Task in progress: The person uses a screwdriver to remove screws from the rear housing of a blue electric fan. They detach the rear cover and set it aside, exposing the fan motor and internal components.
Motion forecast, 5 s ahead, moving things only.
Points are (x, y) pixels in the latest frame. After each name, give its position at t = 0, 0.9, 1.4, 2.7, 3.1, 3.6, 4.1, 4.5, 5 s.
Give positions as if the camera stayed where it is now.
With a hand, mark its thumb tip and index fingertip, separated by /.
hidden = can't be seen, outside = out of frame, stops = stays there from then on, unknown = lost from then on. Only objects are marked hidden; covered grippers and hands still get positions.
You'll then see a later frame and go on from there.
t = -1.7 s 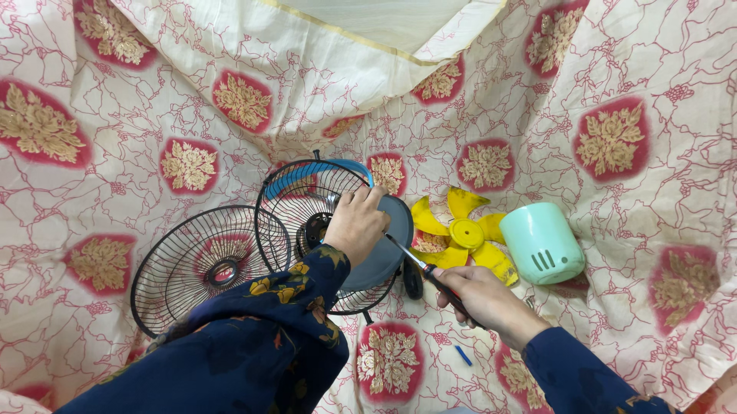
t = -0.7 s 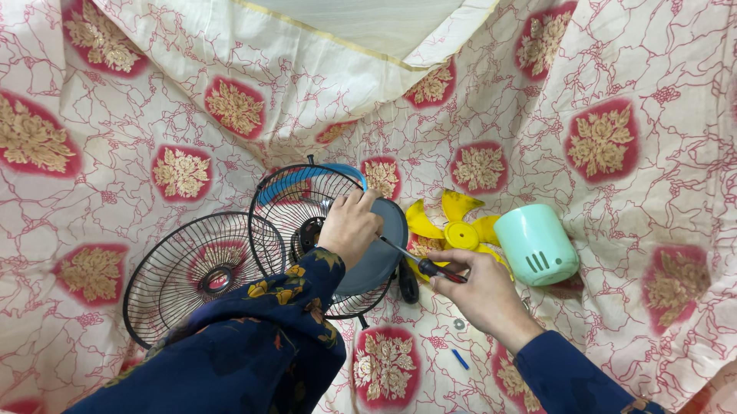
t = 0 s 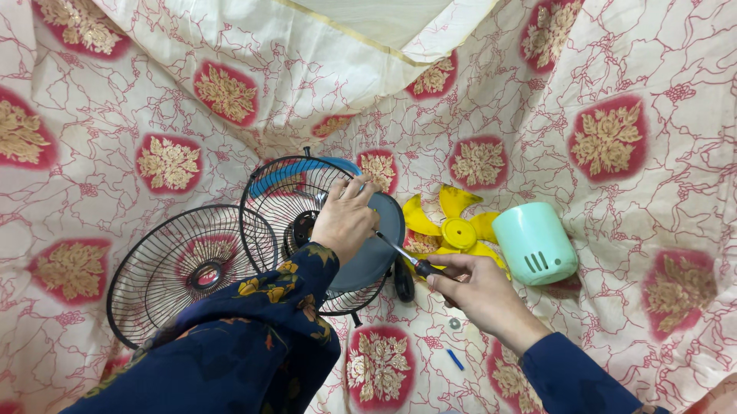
red and black screwdriver: (420, 266) (453, 266) (405, 290) (383, 305) stops
left hand: (370, 238)/(370, 231) (373, 234)/(374, 226) (366, 223)/(373, 215) (359, 232)/(372, 187) (352, 224)/(354, 196) (352, 218)/(354, 195) stops
right hand: (431, 281)/(428, 264) (433, 275)/(442, 283) (396, 291)/(399, 300) (381, 236)/(372, 249) (375, 237)/(382, 239) (375, 228)/(371, 244) (374, 232)/(384, 222) (376, 228)/(367, 238) (374, 229)/(383, 224)

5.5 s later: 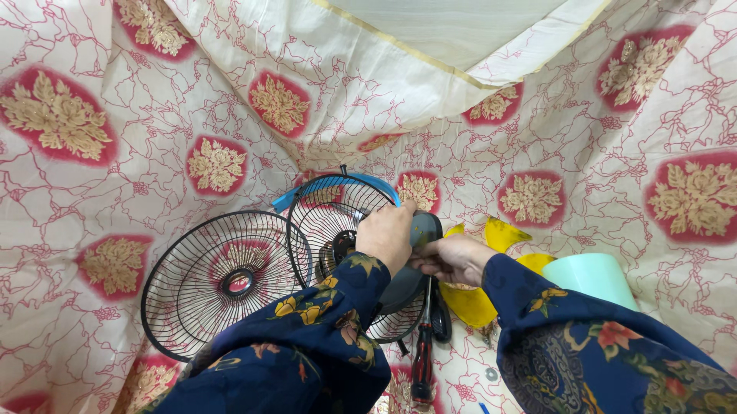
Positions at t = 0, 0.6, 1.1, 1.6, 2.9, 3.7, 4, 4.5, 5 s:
round gray base plate: (407, 265) (408, 264) (408, 267) (406, 266) (404, 266) (404, 265) (403, 265) (406, 263) (426, 256)
small metal screw: hidden hidden hidden hidden hidden hidden hidden (440, 260) (493, 288)
left hand: (403, 244)/(407, 217) (401, 243)/(405, 216) (399, 238)/(402, 216) (397, 241)/(402, 215) (393, 237)/(398, 217) (398, 248)/(394, 219) (397, 244)/(396, 218) (401, 247)/(393, 220) (409, 261)/(418, 232)
right hand: (416, 249)/(410, 257) (413, 250)/(418, 259) (420, 253)/(425, 250) (420, 246)/(413, 256) (414, 255)/(417, 245) (407, 253)/(416, 262) (414, 246)/(411, 256) (448, 257)/(441, 263) (502, 294)/(495, 291)

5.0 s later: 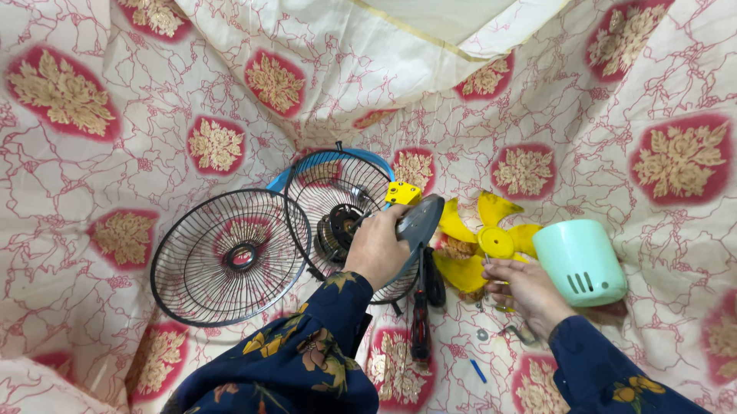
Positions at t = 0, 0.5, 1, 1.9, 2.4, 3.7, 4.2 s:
round gray base plate: (416, 232) (422, 240) (429, 245) (428, 244) (421, 241) (417, 246) (419, 247)
small metal screw: (485, 262) (512, 313) (534, 316) (541, 308) (525, 329) (490, 326) (485, 336)
left hand: (399, 237)/(408, 209) (397, 264)/(400, 238) (409, 279)/(409, 244) (413, 282)/(409, 245) (405, 271)/(399, 240) (398, 280)/(394, 247) (402, 275)/(396, 248)
right hand: (493, 268)/(486, 265) (523, 317)/(515, 313) (544, 317)/(534, 320) (550, 309)/(542, 313) (529, 323)/(525, 329) (495, 323)/(492, 314) (520, 322)/(515, 316)

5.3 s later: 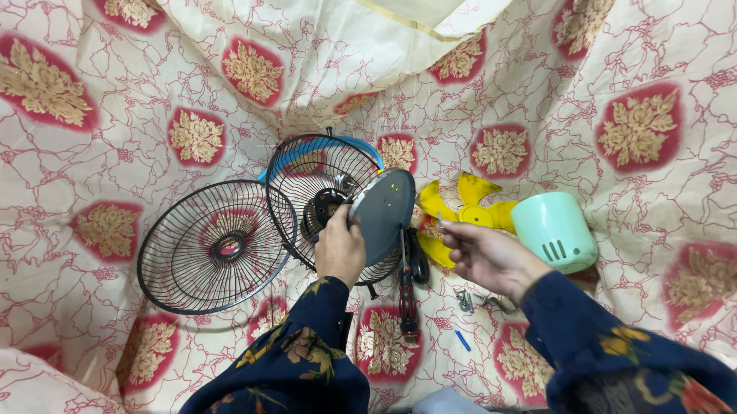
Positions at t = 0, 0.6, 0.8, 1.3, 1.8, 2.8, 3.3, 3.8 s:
round gray base plate: (382, 216) (387, 215) (396, 217) (415, 227) (422, 238) (418, 225) (413, 238) (475, 194)
fan body with rear grille, motor and blue arm: (330, 208) (330, 208) (330, 208) (330, 208) (330, 208) (326, 223) stops
small metal screw: (441, 220) (461, 262) (474, 276) hidden hidden hidden hidden hidden
left hand: (355, 216)/(350, 209) (365, 225)/(356, 207) (381, 243)/(377, 217) (416, 266)/(398, 229) (314, 186)/(281, 157) (282, 211)/(262, 195) (284, 217)/(296, 221) (281, 226)/(285, 230)
right hand: (453, 225)/(448, 230) (468, 267)/(466, 272) (477, 281)/(477, 274) (460, 223)/(444, 236) (442, 234)/(434, 230) (440, 206)/(438, 205) (428, 236)/(428, 232) (485, 195)/(485, 190)

